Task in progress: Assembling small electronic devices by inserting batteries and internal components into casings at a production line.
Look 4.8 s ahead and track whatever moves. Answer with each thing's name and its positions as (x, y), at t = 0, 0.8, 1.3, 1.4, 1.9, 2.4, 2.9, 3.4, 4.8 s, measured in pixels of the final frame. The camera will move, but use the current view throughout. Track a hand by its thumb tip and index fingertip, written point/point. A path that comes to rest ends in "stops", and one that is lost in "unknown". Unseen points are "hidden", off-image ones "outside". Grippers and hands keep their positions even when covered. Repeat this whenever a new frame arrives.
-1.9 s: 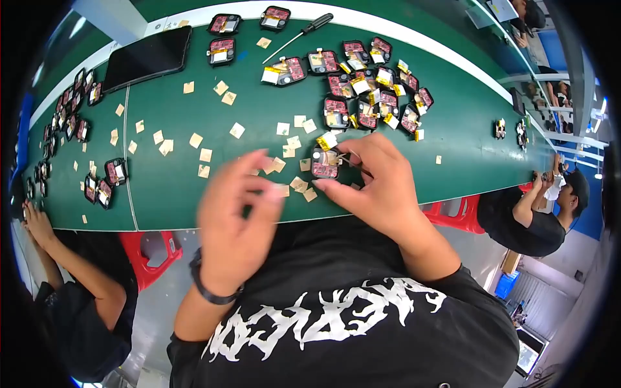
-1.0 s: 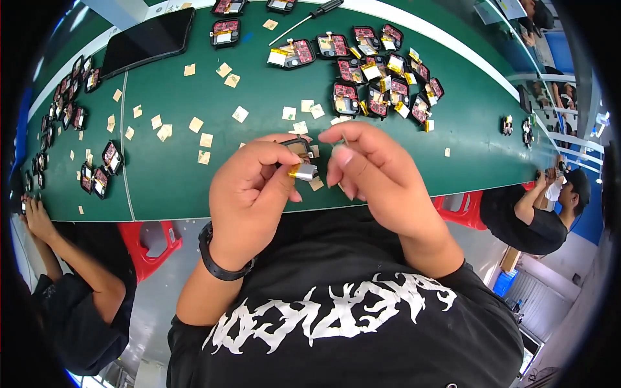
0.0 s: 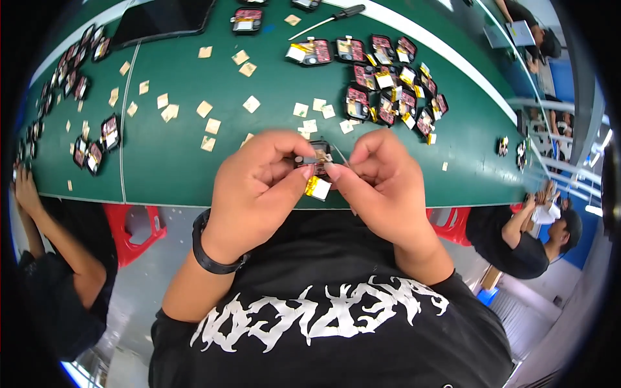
black device casing with red circuit board and battery: (314, 159) (304, 158) (284, 157) (286, 158) (283, 155) (292, 159) (285, 157) (293, 147) (234, 178)
metal tweezers: (344, 161) (347, 166) (348, 170) (344, 164) (325, 135) (334, 147) (335, 140) (346, 150) (372, 134)
small beige adhesive backing square: hidden hidden (323, 147) (325, 146) (313, 133) (316, 122) (320, 112) (340, 118) (355, 106)
left hand: (303, 172)/(307, 153) (307, 170)/(304, 136) (287, 166)/(281, 115) (286, 166)/(287, 118) (280, 160)/(290, 124) (280, 163)/(295, 125) (278, 168)/(290, 122) (290, 159)/(289, 137) (206, 181)/(218, 152)
right hand: (330, 173)/(352, 166) (326, 165)/(330, 136) (318, 186)/(319, 168) (319, 180)/(322, 162) (315, 165)/(313, 156) (303, 159)/(301, 158) (295, 156)/(301, 151) (306, 149)/(306, 149) (337, 139)/(346, 127)

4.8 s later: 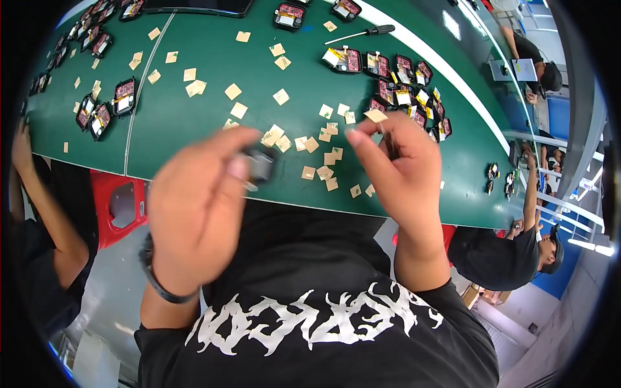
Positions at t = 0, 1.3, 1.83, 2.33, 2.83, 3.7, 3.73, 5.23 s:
black device casing with red circuit board and battery: (258, 165) (120, 123) stops
black device casing with red circuit board and battery: (346, 60) (281, 146) (292, 155) (302, 151) (298, 152) (301, 156) (301, 157) (305, 167)
metal tweezers: (388, 144) (343, 135) (351, 162) (331, 158) (353, 150) (362, 167) stops
small beige adhesive backing square: (376, 115) (334, 122) hidden hidden hidden hidden hidden hidden
small beige adhesive backing square: hidden hidden hidden hidden (347, 143) (357, 151) stops
left hand: (228, 163)/(243, 136) (288, 156)/(296, 125) (292, 161)/(298, 134) (291, 160)/(302, 137) (298, 163)/(308, 148) (296, 163)/(313, 159) (296, 164)/(312, 159) (283, 169)/(301, 147)
right hand: (355, 144)/(364, 135) (333, 142)/(329, 160) (338, 161)/(334, 168) (315, 165)/(320, 172) (336, 154)/(344, 153) (316, 163)/(318, 156) (315, 163)/(317, 156) (330, 172)/(325, 156)

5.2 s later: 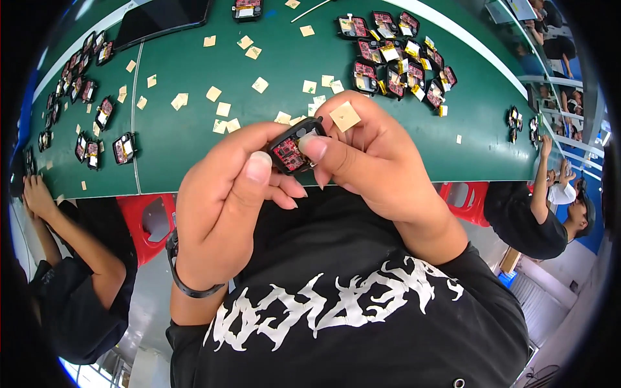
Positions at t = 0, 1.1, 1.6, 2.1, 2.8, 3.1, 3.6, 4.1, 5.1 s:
black device casing with red circuit board and battery: (297, 146) (292, 170) (302, 178) (307, 186) (315, 188) (318, 184) (321, 184) (221, 156) (106, 149)
black device casing with red circuit board and battery: (365, 78) (365, 78) (365, 78) (365, 78) (365, 78) (365, 78) (365, 78) (365, 78) (287, 147)
metal tweezers: (342, 136) (353, 196) (324, 203) (326, 212) (325, 213) (329, 210) (330, 210) (413, 123) hidden
small beige adhesive backing square: (344, 116) (362, 159) (362, 159) (362, 159) (362, 159) (362, 159) (362, 159) (362, 159) hidden
small beige adhesive backing square: hidden hidden hidden hidden (365, 84) (365, 84) (365, 84) (365, 84) (295, 150)
left hand: (261, 153)/(284, 128) (261, 172)/(276, 140) (274, 180)/(292, 151) (278, 183)/(297, 157) (292, 182)/(305, 160) (294, 178)/(306, 156) (304, 185)/(316, 155) (217, 160)/(210, 139) (281, 144)/(286, 112)
right hand: (311, 147)/(307, 131) (370, 191)/(369, 172) (360, 210)/(351, 186) (361, 221)/(347, 196) (365, 225)/(352, 201) (364, 224)/(355, 197) (370, 223)/(358, 199) (392, 122)/(396, 99) (335, 154)/(328, 118)

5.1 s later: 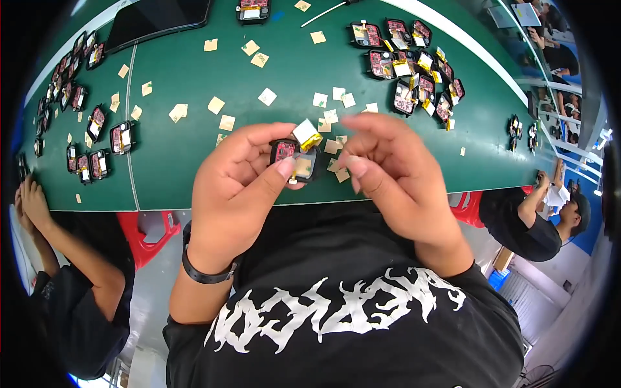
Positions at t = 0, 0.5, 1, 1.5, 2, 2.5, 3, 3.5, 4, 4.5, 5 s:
black device casing with red circuit board and battery: (293, 161) (283, 150) (281, 148) (280, 140) (278, 139) (281, 139) (287, 140) (277, 139) (279, 141) (290, 150) (327, 170)
metal tweezers: hidden (335, 199) (332, 160) (347, 128) (343, 131) (345, 150) (344, 116) (331, 119) (331, 119) (343, 124) (408, 186)
small beige adhesive backing square: (303, 167) (294, 148) (317, 155) hidden hidden hidden hidden hidden (301, 101) (300, 105) (379, 180)
left hand: (290, 163)/(294, 127) (280, 162)/(263, 139) (280, 152)/(268, 126) (271, 145)/(265, 122) (266, 143)/(248, 110) (274, 152)/(266, 129) (275, 160)/(270, 131) (272, 158)/(265, 128) (280, 156)/(276, 120) (279, 161)/(283, 124) (317, 185)/(318, 130)
right hand: (347, 175)/(341, 138) (317, 172)/(331, 158) (322, 168)/(339, 146) (305, 148)/(308, 134) (303, 146)/(307, 144) (305, 157)/(305, 148) (296, 134)/(321, 134) (280, 137)/(291, 132) (285, 143)/(308, 147) (302, 150)/(322, 150) (371, 199)/(384, 193)

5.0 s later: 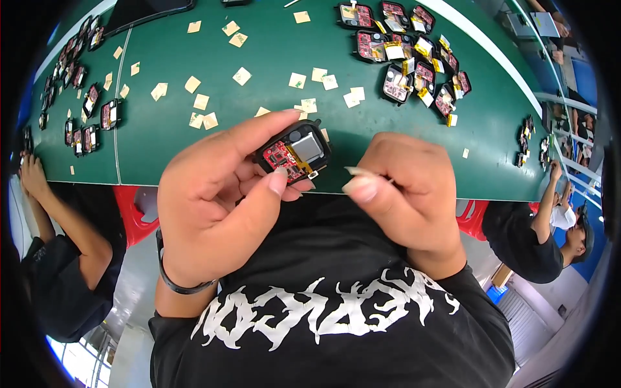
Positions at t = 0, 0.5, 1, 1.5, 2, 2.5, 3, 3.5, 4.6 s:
black device casing with red circuit board and battery: (295, 153) (328, 163) (369, 180) (391, 184) (393, 187) (390, 193) (388, 202) (382, 208) (374, 210)
metal tweezers: (386, 179) (374, 229) (404, 224) (430, 219) (409, 209) (402, 217) (399, 227) (403, 238) (379, 234)
small beige adhesive backing square: (360, 173) (337, 219) (382, 163) stops
left hand: (276, 167)/(286, 109) (312, 188)/(327, 132) (348, 193)/(365, 141) (373, 196)/(385, 147) (381, 196)/(389, 152) (379, 199)/(387, 156) (380, 202)/(383, 163) (377, 204)/(376, 170) (364, 208)/(374, 178)
right hand: (337, 189)/(359, 186) (348, 200)/(344, 181) (389, 239)/(395, 201) (426, 208)/(451, 198) (422, 220)/(434, 194) (417, 228)/(427, 206) (413, 234)/(427, 215) (413, 237)/(427, 218) (412, 250)/(410, 224)

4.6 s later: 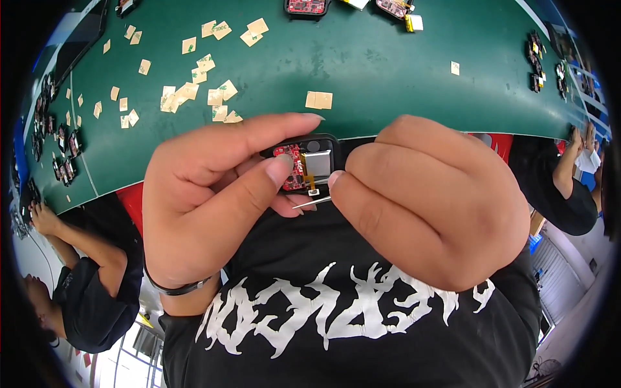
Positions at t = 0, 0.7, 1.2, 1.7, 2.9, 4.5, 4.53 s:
black device casing with red circuit board and battery: (305, 164) (284, 158) (288, 162) (296, 157) (292, 160) (105, 116) (98, 120)
metal tweezers: (323, 196) (308, 189) (304, 204) (309, 198) (313, 197) hidden hidden
left hand: (280, 164)/(300, 121) (274, 169)/(283, 113) (269, 165)/(286, 116) (274, 163)/(293, 119) (277, 171)/(290, 117) (112, 134)/(115, 120) (104, 137)/(106, 126)
right hand: (386, 212)/(363, 176) (358, 210)/(348, 171) (363, 225)/(347, 184) (370, 223)/(354, 186) (352, 214)/(345, 184) (380, 61)/(394, 36) (390, 55)/(408, 31)

